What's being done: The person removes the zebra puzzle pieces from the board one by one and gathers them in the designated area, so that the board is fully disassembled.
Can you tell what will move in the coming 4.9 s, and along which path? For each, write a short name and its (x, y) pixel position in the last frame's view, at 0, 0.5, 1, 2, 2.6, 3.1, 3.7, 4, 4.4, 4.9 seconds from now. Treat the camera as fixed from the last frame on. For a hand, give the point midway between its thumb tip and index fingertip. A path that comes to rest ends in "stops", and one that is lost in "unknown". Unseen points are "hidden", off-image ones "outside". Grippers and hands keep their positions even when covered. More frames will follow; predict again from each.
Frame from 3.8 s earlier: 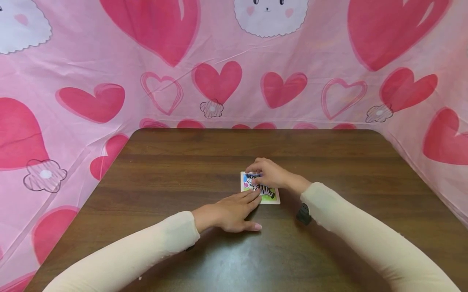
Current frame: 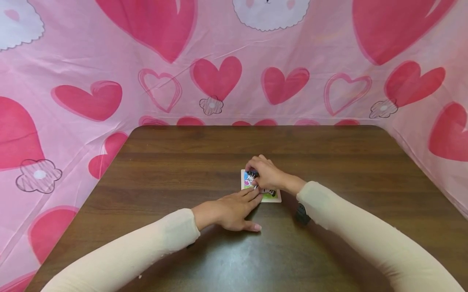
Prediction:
blue puzzle piece with zebra ear: (249, 176) (249, 176) (250, 176) (251, 175) (276, 165) (304, 166) stops
right hand: (249, 179) (247, 178) (247, 177) (249, 177) (275, 166) (304, 167) (305, 169) (303, 163) (289, 161) (271, 166)

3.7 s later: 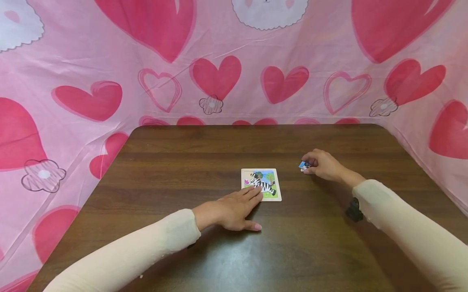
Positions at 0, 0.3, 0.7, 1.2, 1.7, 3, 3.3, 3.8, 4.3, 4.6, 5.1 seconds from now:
right hand: (305, 167) (303, 162) (289, 160) (271, 164) (256, 172) (254, 178) stops

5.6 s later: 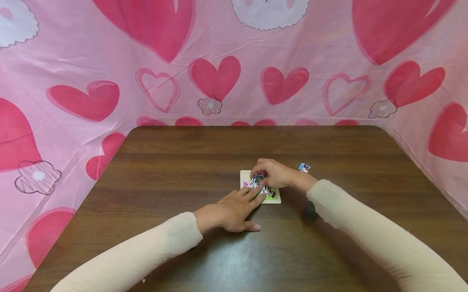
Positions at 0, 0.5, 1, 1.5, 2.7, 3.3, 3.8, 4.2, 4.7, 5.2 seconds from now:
puzzle piece with zebra mane: (258, 178) (263, 175) (291, 164) (320, 163) (324, 166) stops
right hand: (257, 182) (260, 178) (290, 166) (320, 166) (283, 165) (271, 170) (265, 178) (266, 182) stops

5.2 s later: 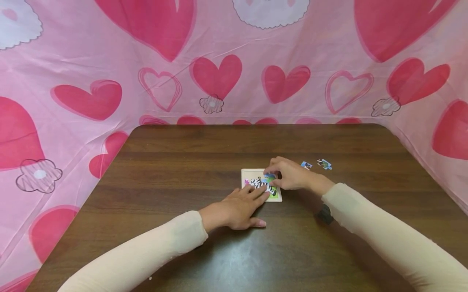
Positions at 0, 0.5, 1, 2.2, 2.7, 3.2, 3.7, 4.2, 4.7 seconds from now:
puzzle piece with sky and tree: (270, 176) (275, 172) (310, 162) (348, 165) stops
right hand: (267, 181) (272, 176) (309, 164) (344, 162) (309, 163) (289, 162) (279, 164) (268, 169) (252, 179)

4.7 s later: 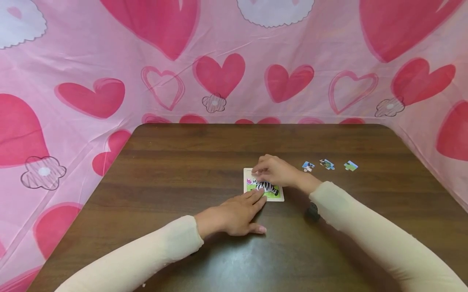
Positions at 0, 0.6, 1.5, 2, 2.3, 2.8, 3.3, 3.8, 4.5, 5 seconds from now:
puzzle piece with pink zebra muzzle: (252, 182) (252, 182) (252, 182) (252, 182) (252, 183) (253, 181) (257, 178) (270, 171) (311, 180) (316, 183)
right hand: (254, 178) (251, 182) (252, 182) (253, 183) (252, 183) (252, 180) (257, 176) (271, 170) (314, 178) (312, 178)

